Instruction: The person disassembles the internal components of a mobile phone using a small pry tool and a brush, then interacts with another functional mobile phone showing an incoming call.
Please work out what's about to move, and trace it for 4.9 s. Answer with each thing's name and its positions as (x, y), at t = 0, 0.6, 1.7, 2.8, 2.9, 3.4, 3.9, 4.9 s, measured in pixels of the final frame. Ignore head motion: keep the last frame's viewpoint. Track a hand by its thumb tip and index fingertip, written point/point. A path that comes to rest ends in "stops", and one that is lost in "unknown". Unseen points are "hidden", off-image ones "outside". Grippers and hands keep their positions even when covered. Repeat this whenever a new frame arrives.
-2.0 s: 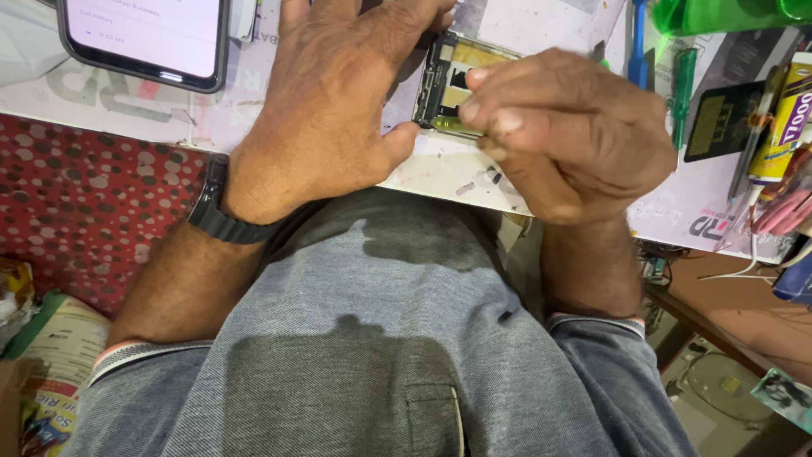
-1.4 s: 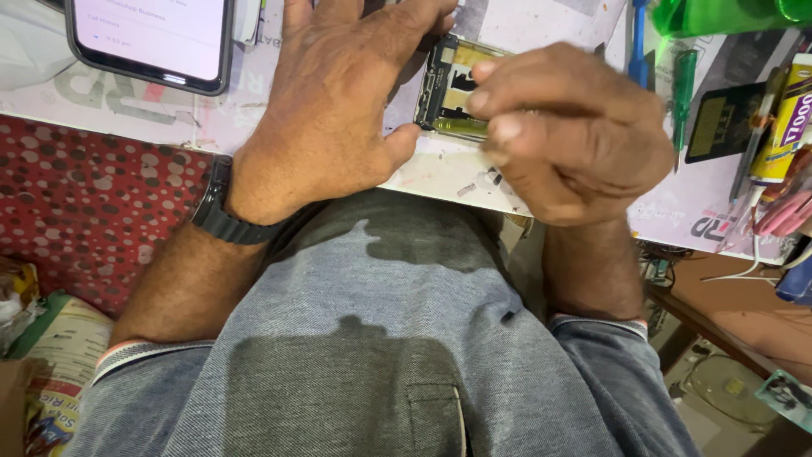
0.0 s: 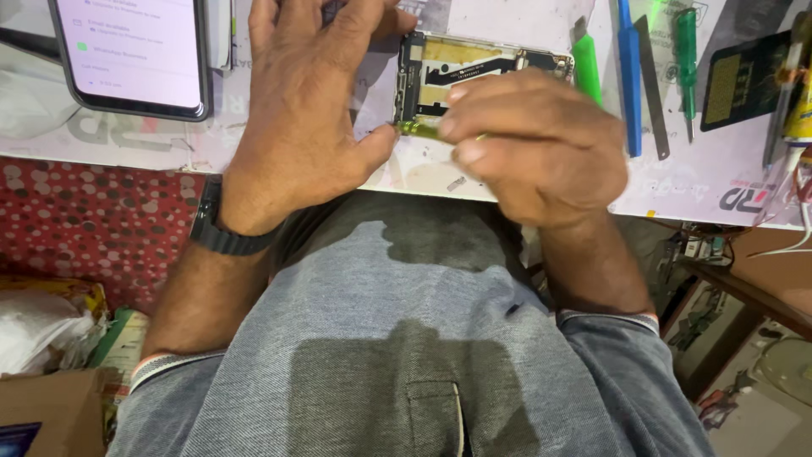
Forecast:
yellow-green precision screwdriver: (434, 131) (475, 126) (467, 126) (446, 136) (442, 130) stops
left hand: (380, 120)/outside (380, 124)/outside (371, 119)/outside (374, 121)/(382, 11) (373, 120)/(382, 14) (373, 119)/(380, 7) (372, 121)/outside (371, 120)/(377, 3)
right hand: (468, 146)/(462, 150) (487, 128)/(531, 116) (479, 129)/(521, 119) (436, 178)/(464, 142) (459, 131)/(470, 130) (439, 155)/(466, 131) (434, 150)/(458, 130) (453, 120)/(464, 110)

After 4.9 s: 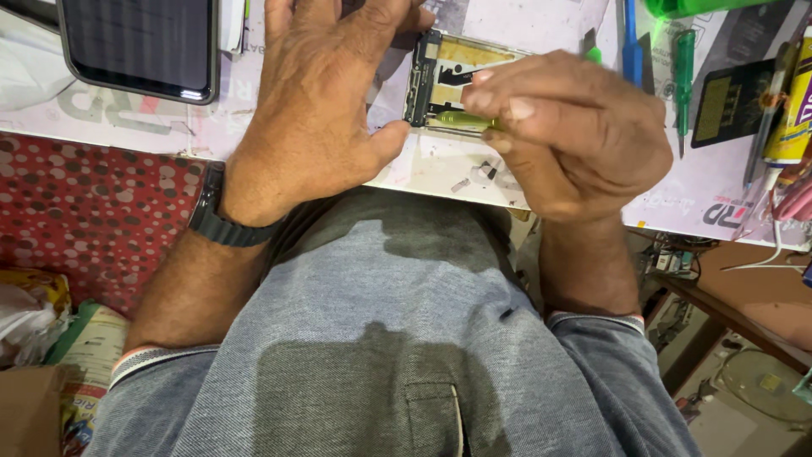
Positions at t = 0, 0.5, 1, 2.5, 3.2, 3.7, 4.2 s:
left hand: (392, 113)/outside (391, 112)/outside (388, 114)/outside (405, 124)/outside (405, 144)/(423, 24) (399, 123)/(412, 31) (393, 125)/(413, 31)
right hand: (486, 117)/(504, 106) (498, 107)/(511, 95) (487, 117)/(497, 100) (492, 117)/(511, 98) (469, 148)/(487, 135) (480, 110)/(509, 71) (482, 110)/(507, 73)

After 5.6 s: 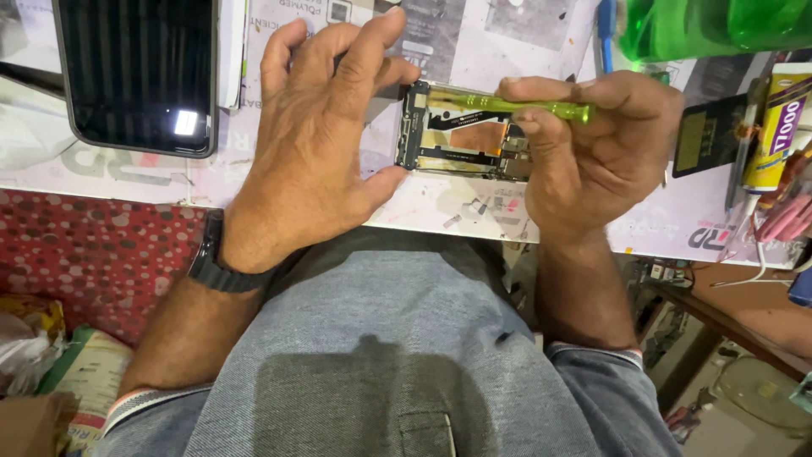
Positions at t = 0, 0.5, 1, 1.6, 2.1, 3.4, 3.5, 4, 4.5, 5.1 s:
yellow-green precision screwdriver: (510, 105) (524, 155) (615, 170) (666, 131) (641, 144) (572, 188) (557, 188) (480, 170) stops
left hand: (405, 164)/(384, 20) (396, 154)/(396, 29) (427, 155)/(447, 31) (426, 155)/(442, 46) (421, 154)/(441, 47) (385, 144)/(417, 54) (381, 143)/(415, 55) (386, 146)/(419, 61) (383, 145)/(420, 68) (384, 144)/(417, 72)
right hand: (541, 102)/(598, 88) (557, 149)/(601, 134) (592, 189)/(641, 196) (647, 164)/(674, 168) (645, 169)/(670, 164) (620, 203)/(629, 171) (601, 188)/(612, 167) (508, 173)/(529, 150) (509, 173)/(530, 150) (505, 171)/(521, 150)

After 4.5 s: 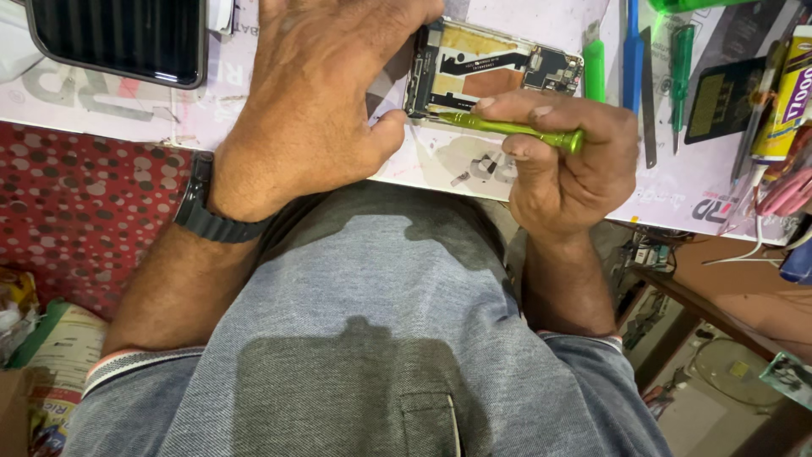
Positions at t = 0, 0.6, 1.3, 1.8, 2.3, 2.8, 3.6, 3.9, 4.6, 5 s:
yellow-green precision screwdriver: (505, 127) (501, 130) (484, 150) (515, 92) (476, 74) (675, 32) (612, 48) stops
left hand: (385, 102)/(433, 8) (387, 100)/(430, 13) (390, 97)/(414, 63) (412, 77)/(454, 28) (412, 86)/(451, 39) (410, 83)/(465, 19) (388, 81)/(435, 29) (412, 78)/(460, 32) (401, 85)/(451, 16) (401, 82)/(448, 16)
right hand: (527, 135)/(550, 111) (522, 133)/(540, 110) (492, 182)/(517, 153) (514, 100)/(540, 55) (483, 97)/(500, 39) (652, 56)/(704, 32) (619, 104)/(658, 75) (441, 135)/(462, 93) (423, 129)/(434, 85) (423, 125)/(434, 83)

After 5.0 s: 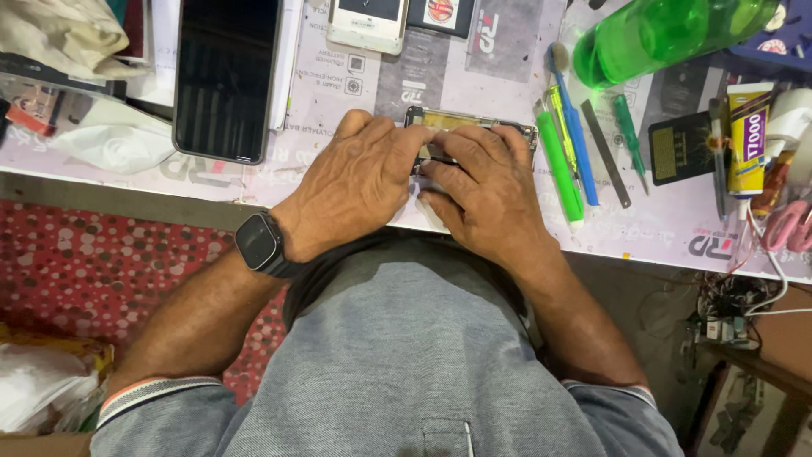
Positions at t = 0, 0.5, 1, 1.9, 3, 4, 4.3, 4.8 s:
green utility knife: (560, 164) (560, 164) (560, 164) (560, 164) (560, 164) (560, 164) (553, 168) (507, 210)
left hand: (405, 171)/(426, 127) (409, 173)/(425, 120) (386, 142)/(388, 86) (368, 6)/(366, 12) unknown
right hand: (425, 198)/(427, 169) (424, 194)/(429, 167) (421, 197)/(427, 168) (428, 211)/(434, 184) (459, 177)/(461, 171) (593, 187)/(602, 174) (557, 187)/(572, 174) (520, 214)/(528, 210)

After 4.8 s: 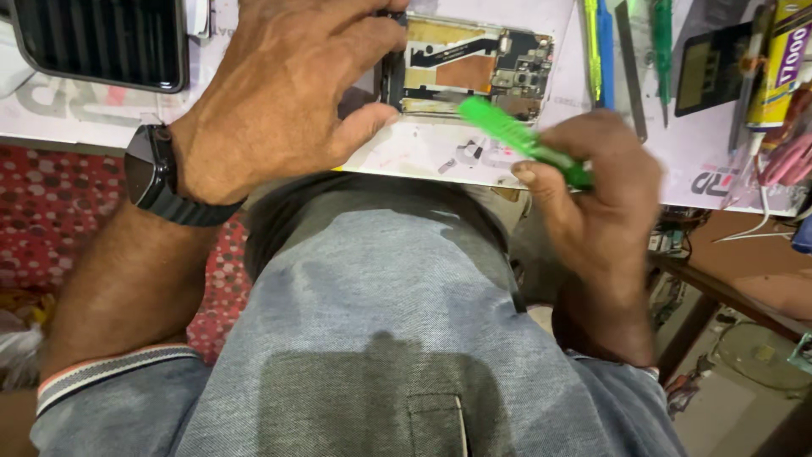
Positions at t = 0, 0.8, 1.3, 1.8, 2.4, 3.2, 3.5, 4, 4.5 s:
green utility knife: (520, 140) (469, 152) (470, 152) (463, 149) (460, 156) (460, 162) (463, 164) (468, 167) (465, 170)
left hand: (382, 117)/(389, 47) (386, 114)/(391, 47) (385, 111)/(391, 46) (385, 116)/(390, 50) (386, 117)/(392, 78) (397, 105)/(387, 81) (397, 105)/(391, 86) (403, 105)/(397, 87) (396, 98)/(397, 85)
right hand: (534, 146)/(546, 141) (485, 167)/(493, 148) (483, 169)/(490, 149) (475, 175)/(482, 151) (476, 179)/(474, 158) (480, 178)/(470, 164) (488, 175)/(475, 167) (497, 167)/(477, 166) (492, 175)/(477, 172)

